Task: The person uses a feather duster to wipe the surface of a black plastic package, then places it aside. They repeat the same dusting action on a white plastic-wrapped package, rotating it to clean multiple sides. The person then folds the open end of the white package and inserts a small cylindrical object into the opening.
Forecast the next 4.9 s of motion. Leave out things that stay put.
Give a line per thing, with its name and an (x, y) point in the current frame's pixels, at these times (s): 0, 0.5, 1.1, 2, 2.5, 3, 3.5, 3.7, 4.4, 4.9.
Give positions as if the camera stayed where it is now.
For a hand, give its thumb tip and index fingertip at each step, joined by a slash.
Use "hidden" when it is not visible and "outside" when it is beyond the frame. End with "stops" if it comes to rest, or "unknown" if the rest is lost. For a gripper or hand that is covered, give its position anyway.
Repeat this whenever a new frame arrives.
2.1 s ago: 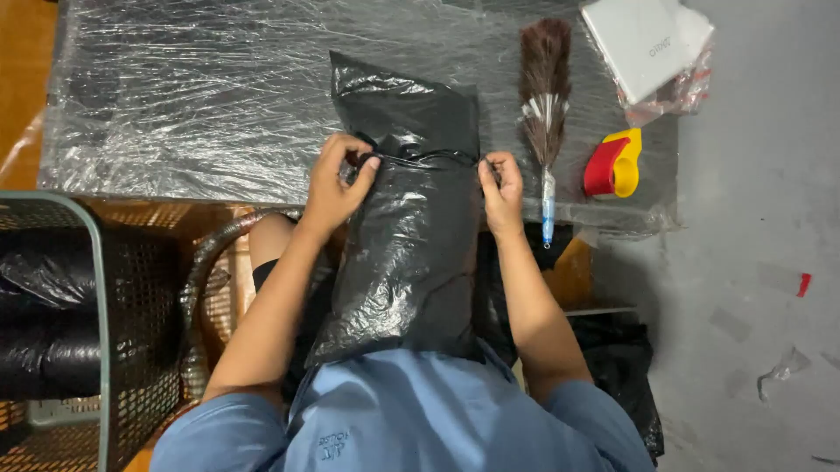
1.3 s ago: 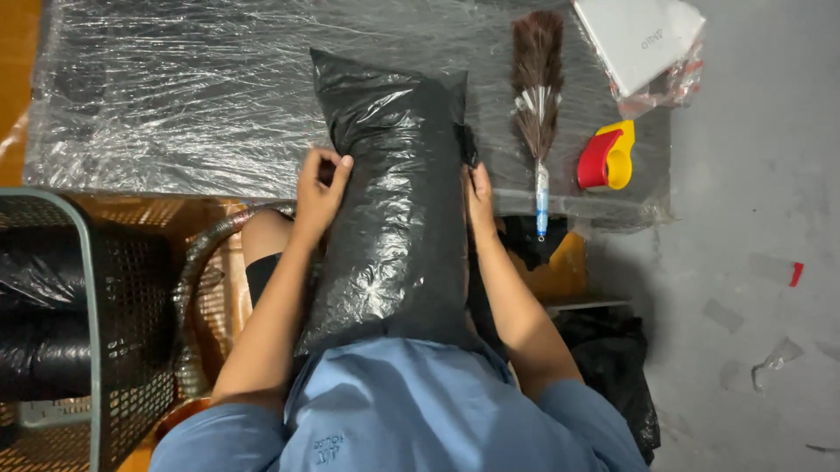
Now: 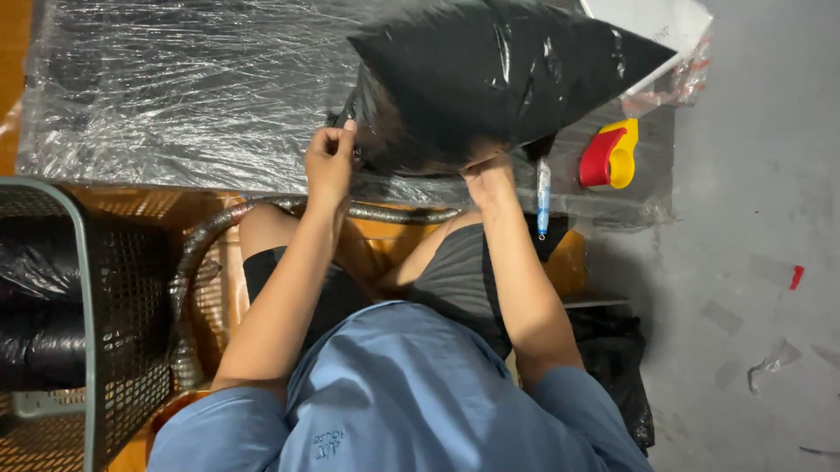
black plastic package: (479, 85) (480, 128) (410, 193) (416, 192) (414, 193) (412, 195) (412, 198) (413, 202) (414, 195) (408, 197)
left hand: (349, 123)/(348, 137) (340, 135)/(343, 144) (339, 139)/(334, 146) (412, 139)/(407, 126) (413, 141)/(400, 133) (421, 144)/(411, 127) (423, 129)/(417, 129) (422, 126)/(414, 126) (403, 107)/(375, 121) (393, 113)/(367, 124)
right hand: (478, 141)/(474, 140) (477, 151)/(469, 149) (481, 157)/(479, 145) (498, 124)/(499, 116) (484, 115)/(488, 111) (481, 109)/(481, 103) (470, 113)/(468, 108) (472, 108)/(471, 103) (468, 105)/(473, 107) (476, 109)/(479, 98)

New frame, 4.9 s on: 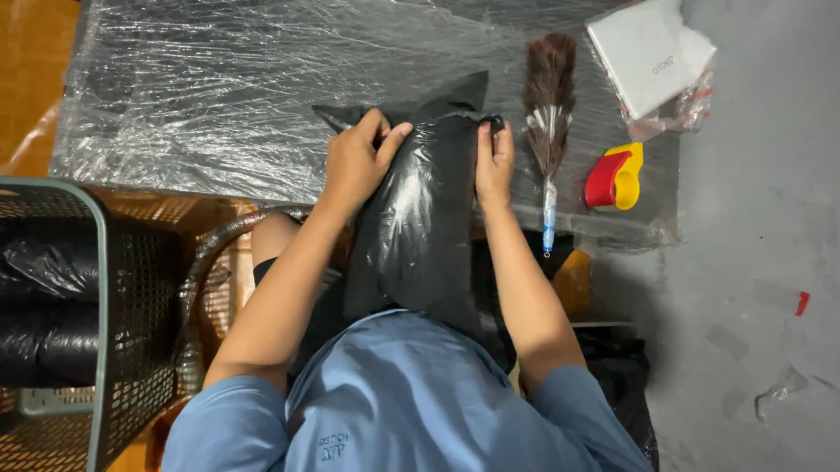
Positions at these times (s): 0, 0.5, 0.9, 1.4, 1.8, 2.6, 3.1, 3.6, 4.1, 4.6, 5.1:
black plastic package: (417, 210) (439, 199) (407, 200) (392, 182) (394, 183) (395, 186) (396, 186) (399, 186) (396, 189) (391, 189) (394, 202)
left hand: (408, 130)/(382, 140) (379, 131)/(382, 148) (390, 117)/(377, 85) (365, 103)/(354, 76) (385, 130)/(375, 117) (393, 135)/(389, 122) (404, 118)/(406, 115) (404, 115)/(396, 110) (393, 108)/(374, 111) (378, 103)/(360, 109) (410, 132)/(396, 95)
right hand: (487, 128)/(489, 118) (466, 106)/(475, 107) (413, 92)/(403, 79) (451, 151)/(449, 141) (455, 148)/(459, 148) (432, 140)/(431, 135) (435, 135)/(440, 131) (456, 133)/(467, 145) (457, 126)/(467, 145) (458, 124)/(463, 145) (427, 117)/(444, 139)

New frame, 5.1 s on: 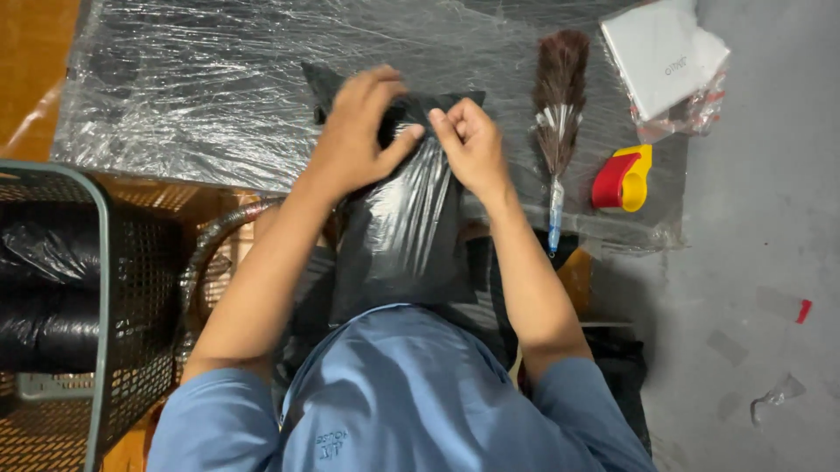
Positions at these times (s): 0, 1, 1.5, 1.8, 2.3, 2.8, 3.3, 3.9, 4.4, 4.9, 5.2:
black plastic package: (400, 199) (406, 203) (395, 206) (391, 205) (376, 174) (386, 155) (390, 134) (389, 132) (377, 127) stops
brown feather duster with blue handle: (559, 122) (559, 122) (559, 122) (559, 122) (559, 122) (559, 122) (559, 122) (565, 122) (483, 158) (516, 144) (517, 141)
left hand: (420, 129)/(406, 91) (409, 126)/(401, 124) (405, 139)/(388, 90) (404, 148)/(382, 97) (336, 107)/(315, 94) (302, 128)/(279, 124) (298, 109)/(288, 118) (297, 119)/(286, 121) (294, 97)/(282, 106) stops
right hand: (436, 114)/(453, 136) (465, 118)/(464, 126) (443, 117)/(450, 123) (424, 104)/(434, 103) (470, 113)/(467, 105) (445, 204)/(476, 174) (518, 154)/(533, 138) (544, 220)/(535, 222) (479, 282)/(490, 248) (526, 244)/(529, 223) (518, 241)/(525, 220)

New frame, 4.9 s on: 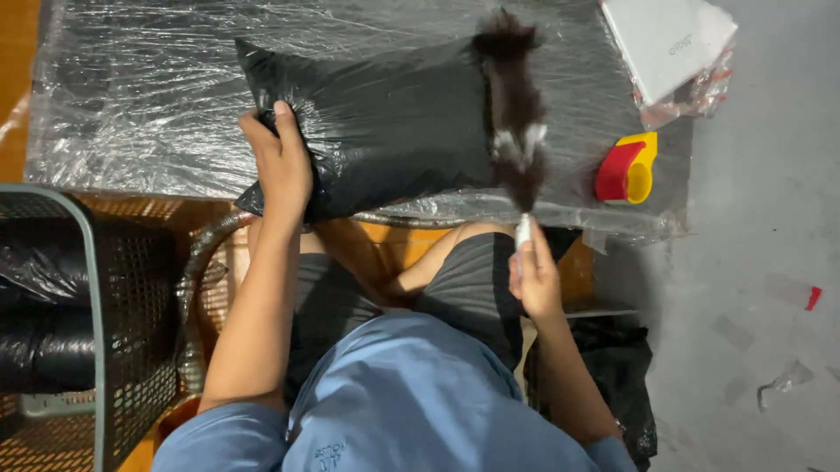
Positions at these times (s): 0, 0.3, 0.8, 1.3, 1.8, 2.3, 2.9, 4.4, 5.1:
black plastic package: (374, 128) (372, 126) (372, 117) (372, 103) (369, 94) (381, 90) (390, 95) (380, 84) (428, 117)
brown feather duster with blue handle: (517, 139) (518, 137) (526, 148) (515, 147) (501, 137) (504, 125) (532, 115) (574, 45) (619, 30)
left hand: (280, 105)/(267, 110) (278, 102)/(266, 110) (270, 76)/(267, 88) (277, 111)/(204, 91) (335, 137)/(269, 116) (339, 114)/(281, 108) (326, 114)/(283, 114) (275, 46)/(244, 56) (321, 68)/(333, 99)
right hand: (530, 244)/(532, 221) (522, 241)/(528, 218) (491, 263)/(509, 235) (503, 256)/(517, 225) (494, 245)/(507, 215) (493, 238)/(507, 208) (512, 223)/(521, 201) (513, 148)/(512, 145) (530, 100)/(557, 93)

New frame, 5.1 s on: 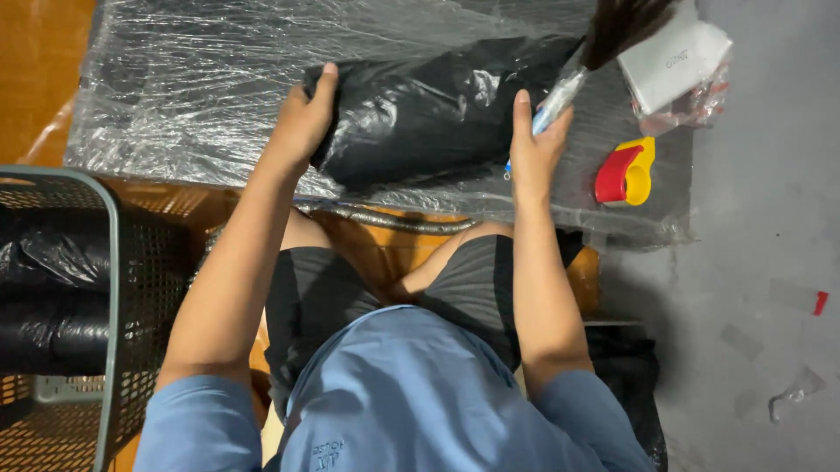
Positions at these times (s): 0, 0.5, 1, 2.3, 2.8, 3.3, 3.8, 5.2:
black plastic package: (430, 111) (429, 105) (419, 84) (400, 61) (403, 62) (401, 62) (402, 61) (378, 96)
brown feather duster with blue handle: (606, 33) (600, 33) (539, 101) (530, 114) (449, 130) (533, 107) (525, 92) (533, 120)
left hand: (334, 63)/(344, 95) (362, 135)/(308, 113) (350, 78)/(340, 81) (380, 96)/(326, 88) (358, 90)/(349, 100) (365, 117)/(321, 104) (386, 141)/(332, 129) (317, 135)/(280, 125)
right hand: (526, 96)/(552, 94) (529, 92)/(548, 94) (505, 205)/(511, 200) (521, 214)/(524, 203) (479, 229)/(489, 210) (508, 209)/(511, 195) (533, 186)/(536, 179) (535, 214)/(529, 209)

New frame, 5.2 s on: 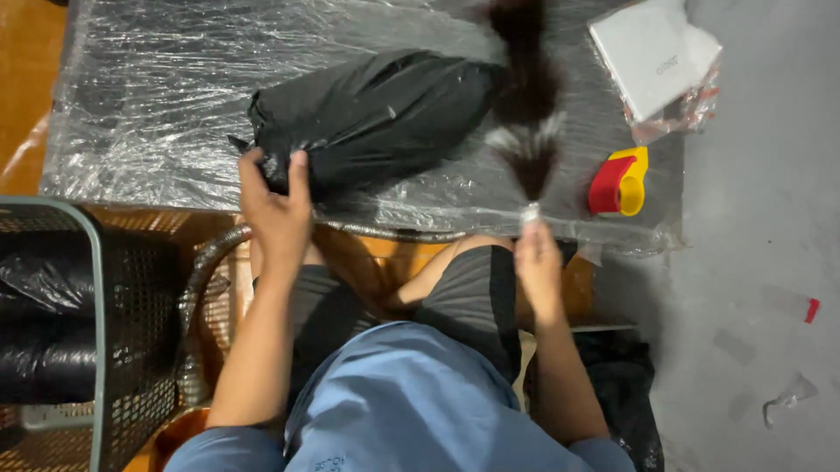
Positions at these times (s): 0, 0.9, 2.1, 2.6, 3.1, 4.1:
black plastic package: (370, 121) (363, 103) (363, 90) (358, 91) (363, 97) (362, 141)
brown feather duster with blue handle: (528, 134) (451, 156) (381, 171) (437, 153) (505, 140) (530, 130)
left hand: (307, 158)/(268, 149) (268, 80)/(252, 88) (259, 60)/(236, 55) (254, 56)/(243, 61) (259, 69)/(249, 76) (299, 179)/(270, 162)
right hand: (531, 229)/(524, 223) (465, 258)/(470, 246) (431, 267)/(436, 252) (449, 256)/(450, 246) (489, 226)/(474, 220) (494, 257)/(469, 253)

